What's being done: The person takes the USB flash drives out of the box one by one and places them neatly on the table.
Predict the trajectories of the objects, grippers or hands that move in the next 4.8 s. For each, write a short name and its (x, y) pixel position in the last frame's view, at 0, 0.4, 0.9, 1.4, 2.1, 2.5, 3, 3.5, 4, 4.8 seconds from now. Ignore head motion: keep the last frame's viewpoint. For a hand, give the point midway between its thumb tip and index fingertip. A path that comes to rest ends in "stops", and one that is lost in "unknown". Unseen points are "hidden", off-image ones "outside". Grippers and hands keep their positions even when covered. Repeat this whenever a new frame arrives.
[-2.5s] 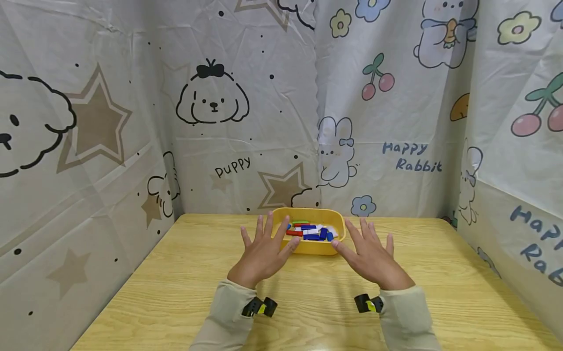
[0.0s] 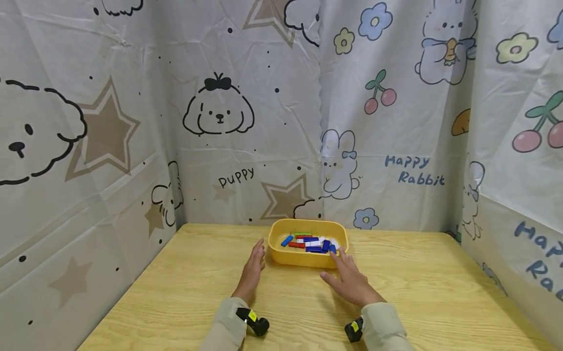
yellow plastic box: (308, 243) (308, 243) (308, 243) (309, 248) (307, 260) (306, 264) (307, 268) (308, 271) (309, 272) (313, 268)
right hand: (317, 258) (318, 259) (319, 261) (321, 266) (326, 276) (326, 280) (326, 283) (327, 286) (330, 286) (328, 273)

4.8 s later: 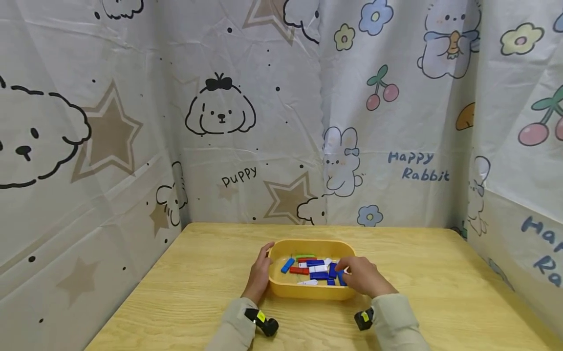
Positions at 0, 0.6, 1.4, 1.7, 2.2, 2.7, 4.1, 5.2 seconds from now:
blue USB flash drive: (341, 279) (340, 274) hidden hidden hidden (339, 262) (337, 275) (325, 315)
right hand: (332, 271) (329, 272) (335, 271) (334, 272) (332, 269) (330, 257) (327, 273) (315, 311)

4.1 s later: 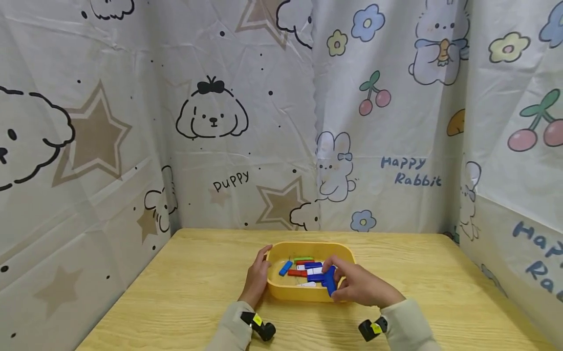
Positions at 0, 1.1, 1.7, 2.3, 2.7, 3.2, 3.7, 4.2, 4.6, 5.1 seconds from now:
blue USB flash drive: (331, 282) (318, 324) (316, 328) stops
right hand: (320, 280) (307, 320) (306, 322) (305, 323) (303, 324) (300, 309) (313, 274) (325, 265) (324, 270) (323, 272)

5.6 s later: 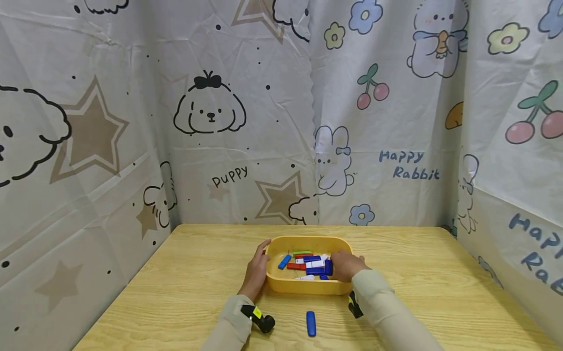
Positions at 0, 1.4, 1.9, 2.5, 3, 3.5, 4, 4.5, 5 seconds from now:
white USB flash drive: hidden hidden (332, 267) (331, 262) (329, 259) (331, 256) (335, 250) (340, 242) (334, 254)
right hand: (325, 268) (325, 268) (319, 267) (317, 261) (319, 256) (321, 253) (325, 245) (329, 238) (321, 252)

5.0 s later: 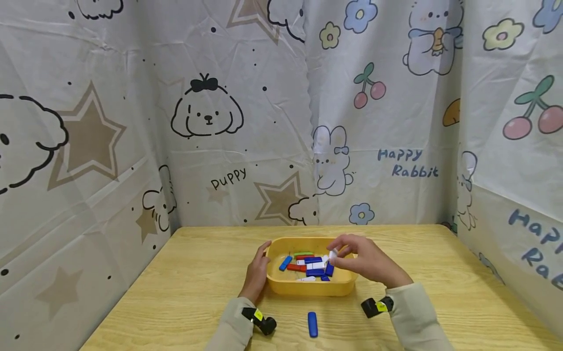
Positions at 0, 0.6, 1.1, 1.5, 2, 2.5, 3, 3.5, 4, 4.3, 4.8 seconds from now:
white USB flash drive: (333, 254) (328, 275) (324, 306) (326, 316) (325, 321) stops
right hand: (321, 253) (315, 273) (310, 306) (313, 316) (313, 317) (312, 316) (311, 316) (311, 317) (312, 318) (312, 318) (308, 292)

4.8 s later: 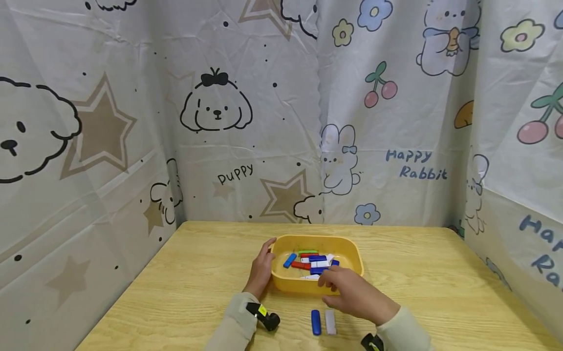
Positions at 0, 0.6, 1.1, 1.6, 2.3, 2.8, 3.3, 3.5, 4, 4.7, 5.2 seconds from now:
right hand: (313, 290) (317, 264) (321, 259) (319, 263) (315, 266) (317, 266) (317, 268) (316, 266) (317, 263) (318, 259) (319, 255)

